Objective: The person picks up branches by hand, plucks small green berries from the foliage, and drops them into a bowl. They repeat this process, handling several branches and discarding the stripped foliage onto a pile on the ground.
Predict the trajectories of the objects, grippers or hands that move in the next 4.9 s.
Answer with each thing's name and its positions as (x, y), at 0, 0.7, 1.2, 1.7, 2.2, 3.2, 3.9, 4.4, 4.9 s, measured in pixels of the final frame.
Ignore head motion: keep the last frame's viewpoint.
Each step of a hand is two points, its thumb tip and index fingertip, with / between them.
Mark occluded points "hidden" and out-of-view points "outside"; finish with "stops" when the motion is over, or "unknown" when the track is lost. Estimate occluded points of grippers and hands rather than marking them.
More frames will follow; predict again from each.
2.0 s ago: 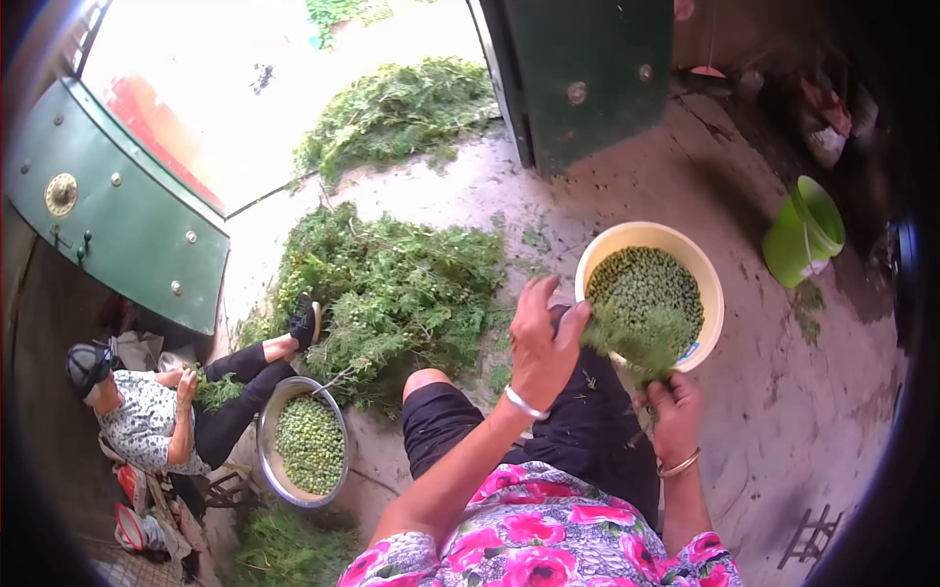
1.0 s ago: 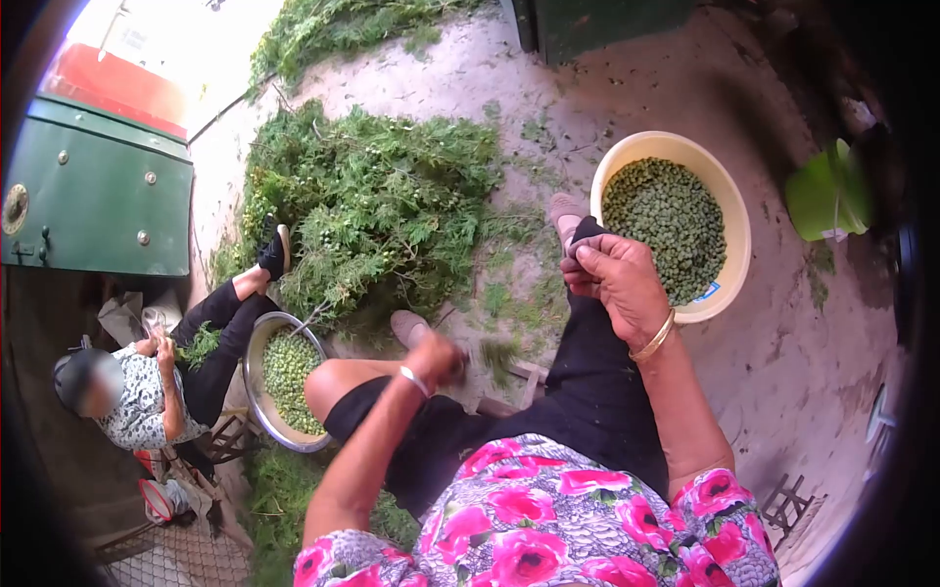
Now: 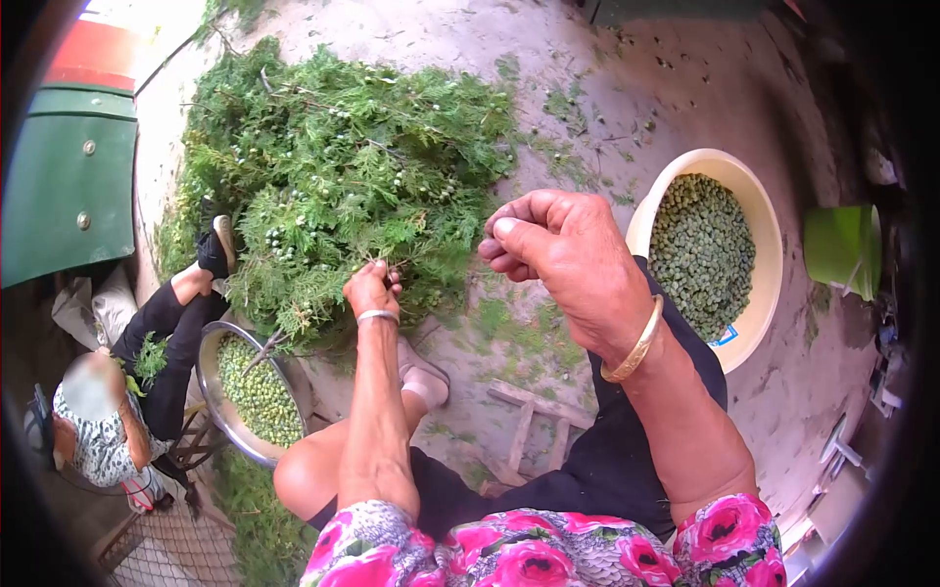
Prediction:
leafy cypress sprig: (394, 242) (473, 234) (461, 219) (454, 214) (432, 239) (449, 248) (453, 247) (458, 245) (573, 195)
left hand: (381, 259)/(380, 258) (515, 357)/(505, 352) (381, 240)/(385, 240) (360, 237)/(373, 238) (307, 247)/(318, 228) (344, 228)/(346, 229) (330, 254)/(391, 252) (365, 271)/(375, 256) (261, 234)/(281, 224)
right hand: (501, 224)/(489, 240) (474, 229)/(471, 220) (472, 235)/(471, 221) (460, 251)/(453, 235) (503, 228)/(488, 230) (475, 270)/(485, 274) (499, 248)/(515, 257) (500, 250)/(524, 259) (565, 171)/(580, 186)

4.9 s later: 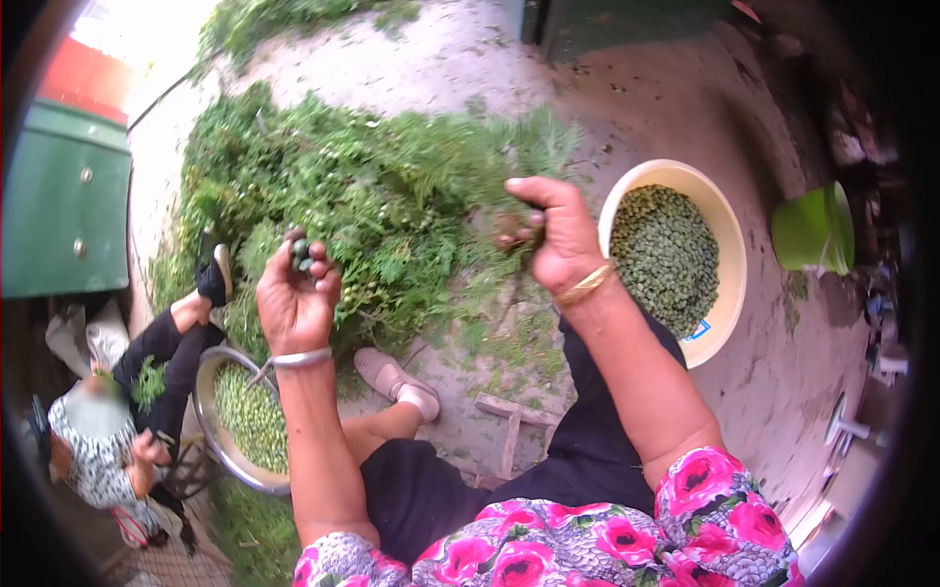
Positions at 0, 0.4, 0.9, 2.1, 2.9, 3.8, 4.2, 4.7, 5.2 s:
leafy cypress sprig: (517, 198) (508, 218) (499, 241) hidden hidden hidden hidden hidden hidden
large forked cypress branch: hidden hidden hidden hidden (347, 277) (274, 314) (361, 272) (361, 259) (202, 284)
left hand: (278, 242)/(295, 235) (733, 201)/(696, 178) (481, 287)/(473, 275) (306, 25)/(343, 25) (343, 322)/(339, 310) (81, 203)/(72, 170) (329, 280)/(301, 271) (363, 329)/(355, 345) (172, 381)/(185, 401)
right hand: (509, 181)/(522, 191) (520, 187)/(515, 197) (523, 162)/(503, 172) (542, 169)/(532, 177) (485, 200)/(472, 212) (411, 307)/(422, 295) (457, 275)/(482, 269) (451, 245)/(479, 246) (553, 384)/(572, 372)

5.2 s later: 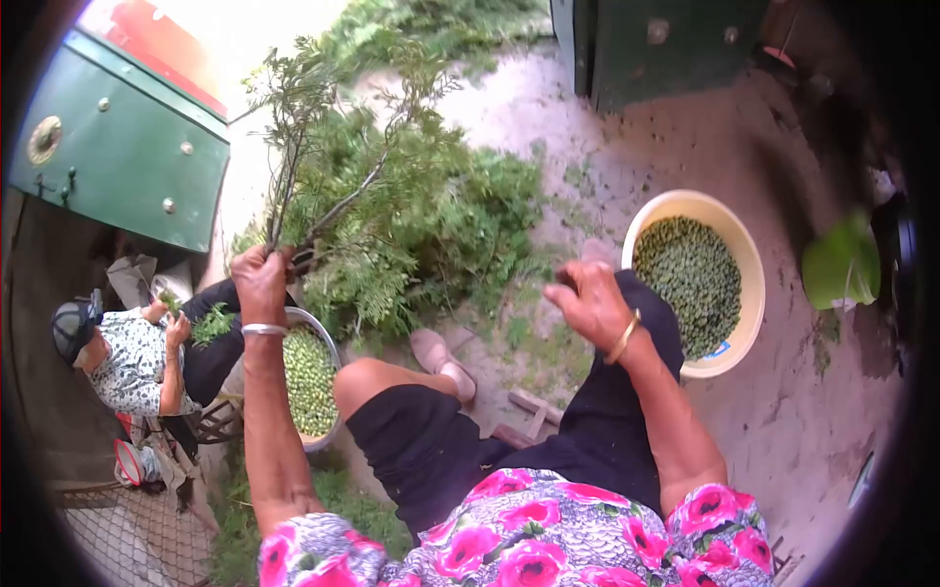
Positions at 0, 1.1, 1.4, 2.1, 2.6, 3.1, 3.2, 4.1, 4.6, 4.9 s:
large forked cypress branch: (345, 183) (542, 430) (557, 426) (562, 408) (576, 412) (591, 428) (596, 433) (590, 430) (602, 435) (598, 428)
left hand: (286, 250)/(290, 266) (410, 451)/(413, 440) (415, 455)/(414, 413) (578, 432)/(571, 398) (579, 442)/(575, 414) (591, 468)/(595, 456) (590, 466)/(599, 451) (592, 478)/(602, 472) (579, 463)/(584, 466) (572, 459)/(582, 460)
right hand: (552, 289)/(569, 291) (706, 431)/(696, 419) (695, 456)/(701, 437) (603, 438)/(610, 421) (701, 416)/(690, 414) (650, 474)/(642, 475) (646, 474)/(639, 471) (608, 474)/(604, 465) (662, 458)/(636, 449) (732, 434)/(693, 433)

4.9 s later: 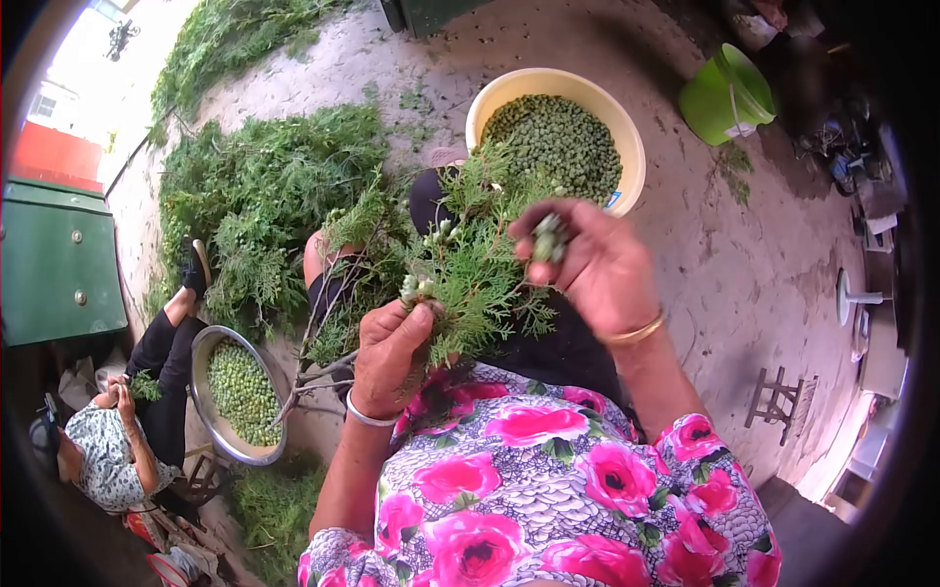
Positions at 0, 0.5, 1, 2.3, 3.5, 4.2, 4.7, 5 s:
large forked cypress branch: (441, 264) (430, 271) (443, 273) (464, 254) (479, 260) stops
left hand: (426, 305)/(444, 306) (466, 341)/(474, 338) (478, 373)/(475, 373) (490, 242)/(499, 228) (520, 300)/(515, 267) (525, 291)/(520, 255) (501, 268)/(508, 259) (498, 275)/(505, 266)
right hand: (588, 201)/(536, 216) (468, 333)/(439, 282) (506, 308)/(495, 302) (536, 252)/(551, 226) (587, 197)/(587, 192) (566, 203)/(557, 201) (579, 235)/(574, 230) (574, 231)/(575, 212)

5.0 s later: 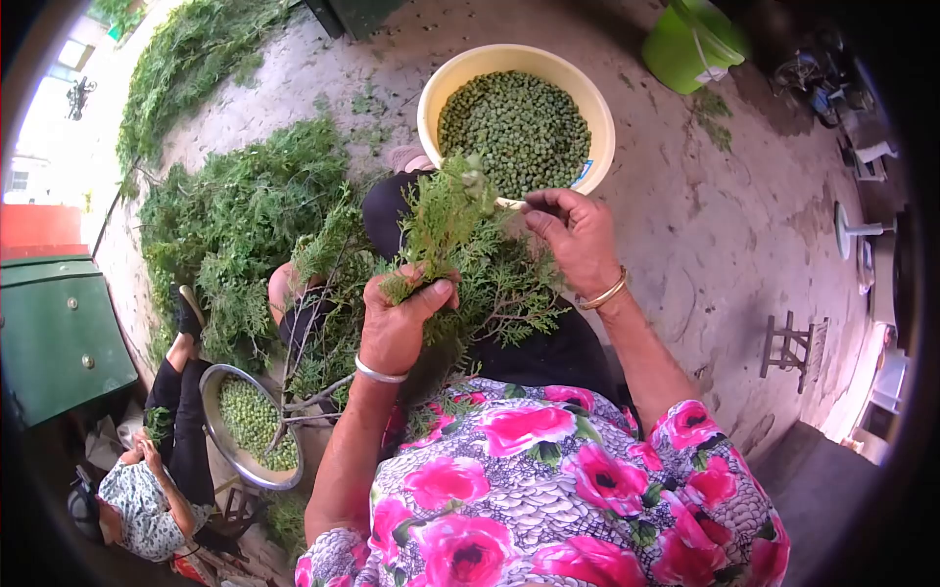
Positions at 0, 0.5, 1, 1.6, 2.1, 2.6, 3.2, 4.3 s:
large forked cypress branch: (426, 271) (429, 268) (424, 273) (425, 273) (422, 273) (419, 276) (428, 278) (423, 296)
left hand: (448, 288)/(455, 277) (452, 299)/(455, 286) (445, 313)/(454, 299) (454, 320)/(463, 303) (462, 325)/(457, 302) (479, 317)/(470, 289) (460, 315)/(465, 308) (473, 370)/(481, 350)
right hand: (529, 222)/(527, 200) (504, 220)/(499, 197) (581, 174)/(560, 159) (513, 188)/(503, 202) (482, 203)/(484, 202) (483, 226)/(482, 201) (604, 171)/(582, 163) (613, 75)/(597, 71)

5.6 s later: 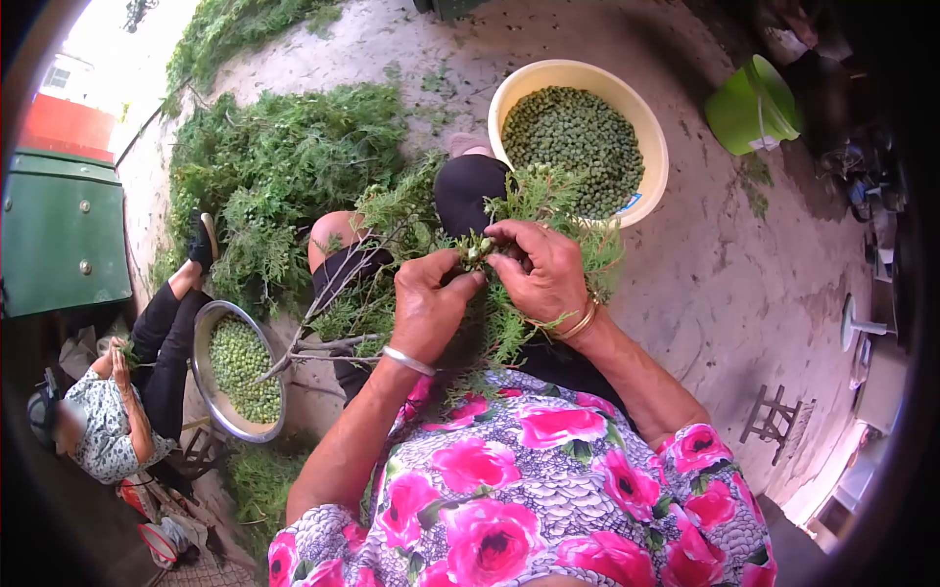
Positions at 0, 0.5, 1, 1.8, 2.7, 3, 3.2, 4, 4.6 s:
left hand: (477, 279)/(469, 275) (472, 287)/(463, 296) (474, 300)/(475, 289) (478, 300)/(475, 297) (496, 363)/(508, 326) (498, 362)/(509, 325) (495, 359)/(506, 324) (492, 354)/(502, 325) (495, 350)/(505, 324)
right hand: (498, 258)/(496, 231) (486, 276)/(494, 253) (523, 246)/(508, 246) (508, 286)/(501, 282) (633, 150)/(636, 128) (462, 251)/(464, 236) (470, 254)/(470, 247) (488, 186)/(500, 183) (552, 270)/(557, 268)

